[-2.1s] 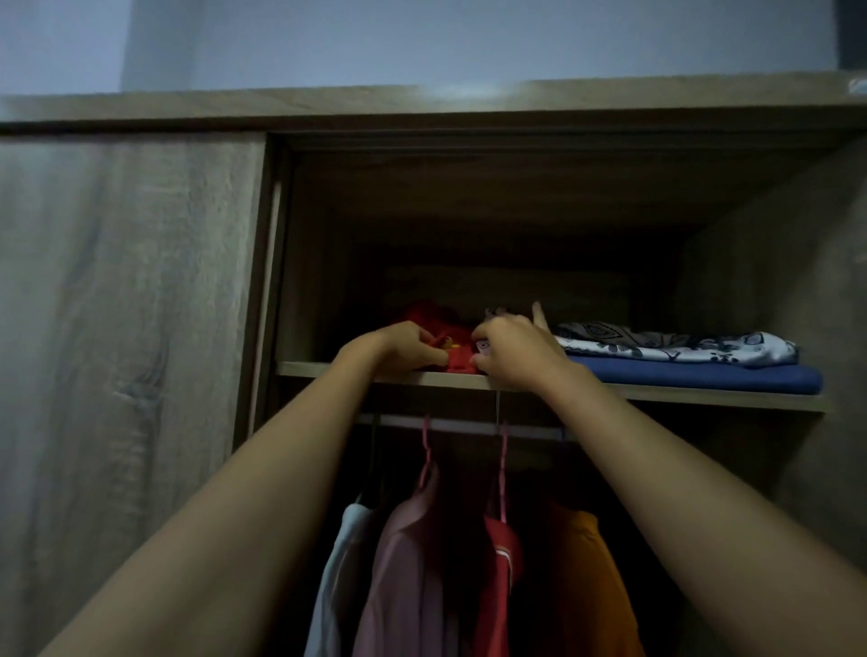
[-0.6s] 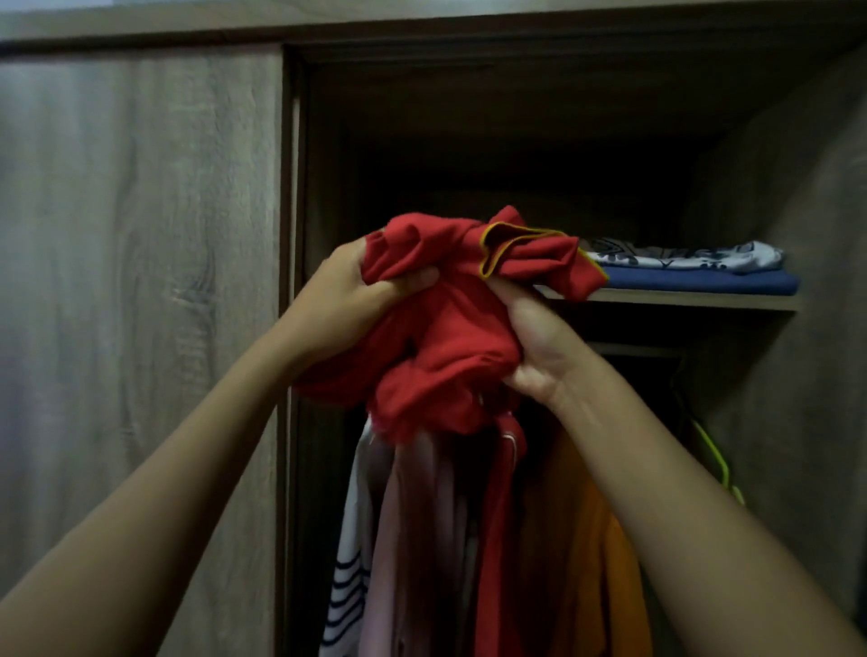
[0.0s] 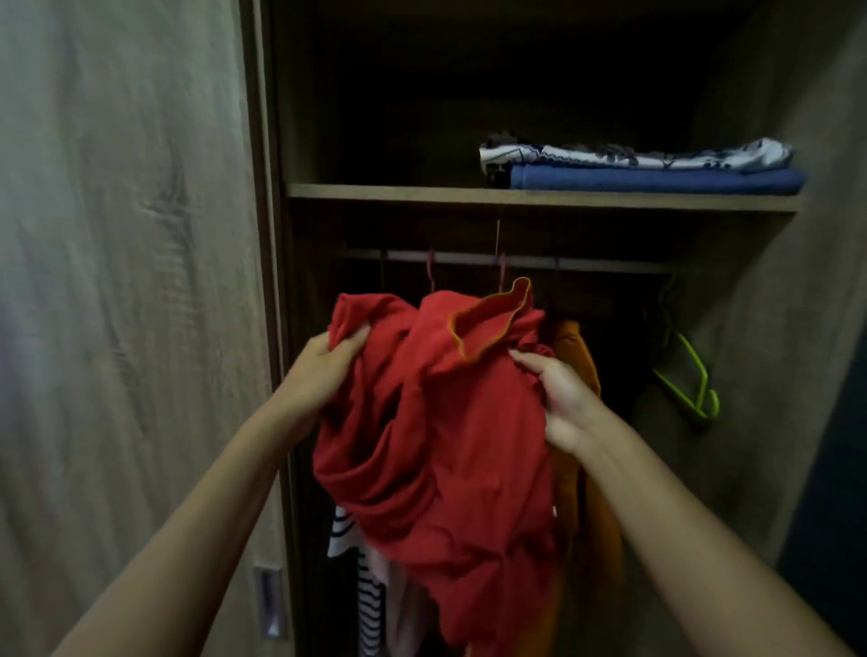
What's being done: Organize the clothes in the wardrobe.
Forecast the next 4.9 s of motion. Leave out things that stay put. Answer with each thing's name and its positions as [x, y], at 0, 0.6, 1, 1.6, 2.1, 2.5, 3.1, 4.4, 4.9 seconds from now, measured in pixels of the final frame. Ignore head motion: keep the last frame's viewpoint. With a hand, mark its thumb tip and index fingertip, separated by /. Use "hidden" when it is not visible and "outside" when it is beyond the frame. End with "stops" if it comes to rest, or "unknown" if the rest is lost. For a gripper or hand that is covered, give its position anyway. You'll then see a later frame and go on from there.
red polo shirt with yellow trim: [444, 440] [476, 528] [460, 541] [444, 547] [444, 592] [420, 581] [439, 543] [494, 557] [509, 470]
left hand: [369, 323]/[382, 335] [433, 416]/[403, 367] [467, 457]/[464, 445] [419, 439]/[398, 446] [436, 456]/[454, 436] [396, 435]/[412, 431] [449, 396]/[435, 385] [483, 409]/[466, 409] [567, 347]/[553, 349]
right hand: [502, 357]/[484, 360] [480, 391]/[475, 388] [457, 397]/[449, 400] [483, 417]/[468, 413] [451, 451]/[437, 439] [488, 481]/[466, 469] [482, 435]/[469, 423] [617, 440]/[594, 433] [639, 376]/[651, 361]

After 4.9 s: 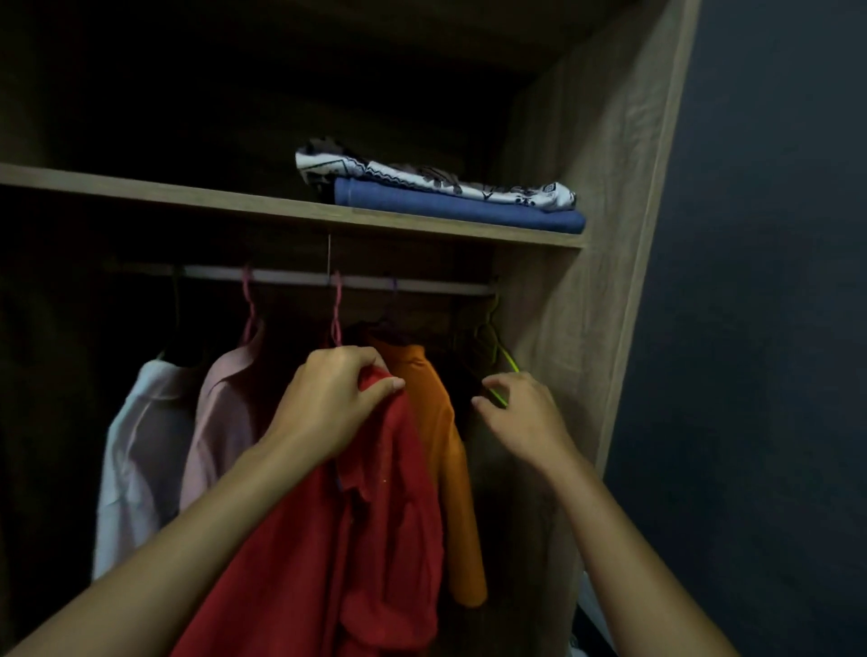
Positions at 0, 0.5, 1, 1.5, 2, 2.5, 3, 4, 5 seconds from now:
red polo shirt with yellow trim: [345, 535] [391, 478] [392, 452] [360, 472] [287, 616] outside outside outside outside
lime green plastic hanger: [501, 360] [475, 362] [462, 353] [446, 359] [379, 442] [340, 410] [344, 518] [402, 526] [426, 471]
left hand: [404, 380]/[389, 383] [400, 365]/[390, 372] [392, 363]/[383, 370] [366, 368]/[360, 372] [305, 409]/[288, 417] [274, 458]/[265, 470] [186, 468]/[205, 459] [292, 539]/[263, 558] [332, 516]/[310, 547]
right hand: [473, 398]/[482, 380] [465, 372]/[489, 354] [460, 326]/[458, 329] [449, 317]/[445, 325] [424, 382]/[424, 408] [425, 429]/[398, 453] [434, 472]/[435, 485] [401, 443]/[409, 438] [442, 484]/[438, 519]

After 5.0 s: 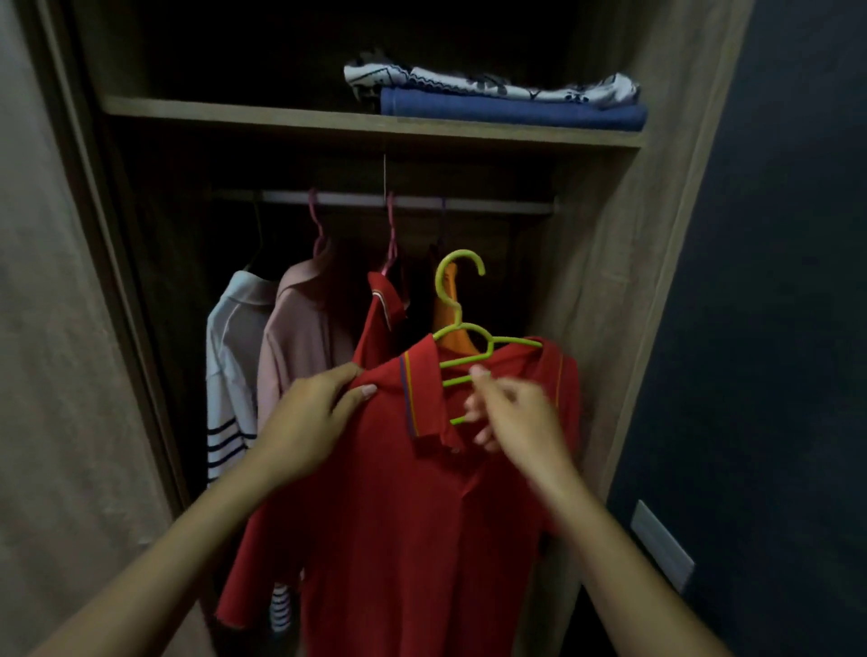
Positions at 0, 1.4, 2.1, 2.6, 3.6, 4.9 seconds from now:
red polo shirt with yellow trim: [406, 508] [505, 380] [494, 386] [497, 398] [493, 409] [493, 409]
lime green plastic hanger: [463, 363] [510, 235] [496, 233] stops
wooden sliding wardrobe door: [68, 366] [68, 366] [68, 366] [68, 366] outside outside
left hand: [379, 383]/[362, 404] [439, 329]/[449, 273] [436, 325]/[437, 270] [423, 338]/[435, 276] [63, 365]/[39, 299] [196, 341]/[162, 278]
right hand: [474, 369]/[470, 399] [516, 286]/[515, 276] [503, 277]/[501, 271] [509, 347]/[526, 294] [84, 540]/[118, 461] [196, 482]/[215, 421]

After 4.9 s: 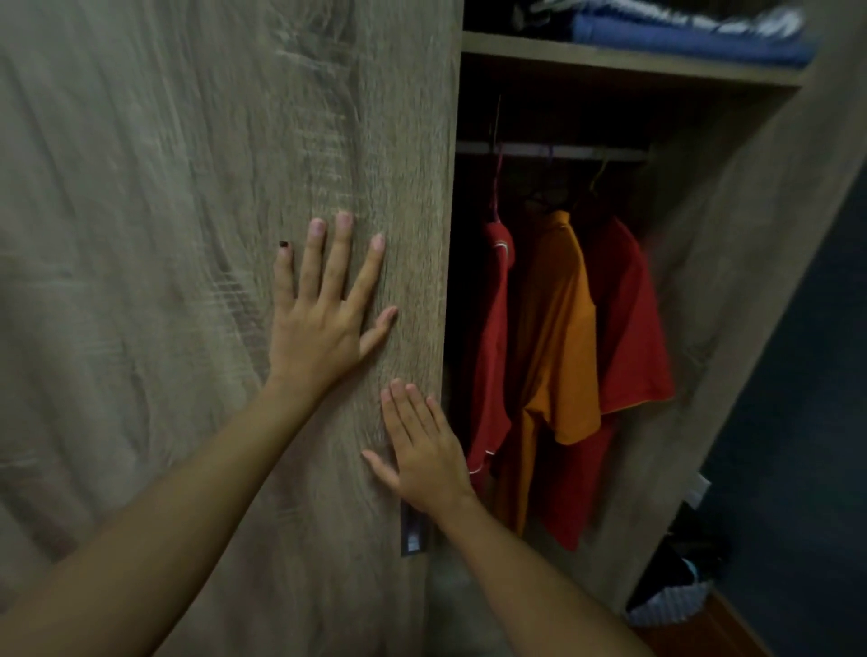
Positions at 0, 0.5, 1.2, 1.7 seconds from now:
wooden sliding wardrobe door: [224, 325] [406, 302] [571, 311] [619, 309]
left hand: [392, 299]/[370, 230] [537, 296]/[532, 231] [671, 306]/[685, 240] [712, 302]/[732, 238]
right hand: [369, 446]/[391, 383] [485, 432]/[517, 370] [603, 416]/[654, 358] [645, 409]/[691, 355]

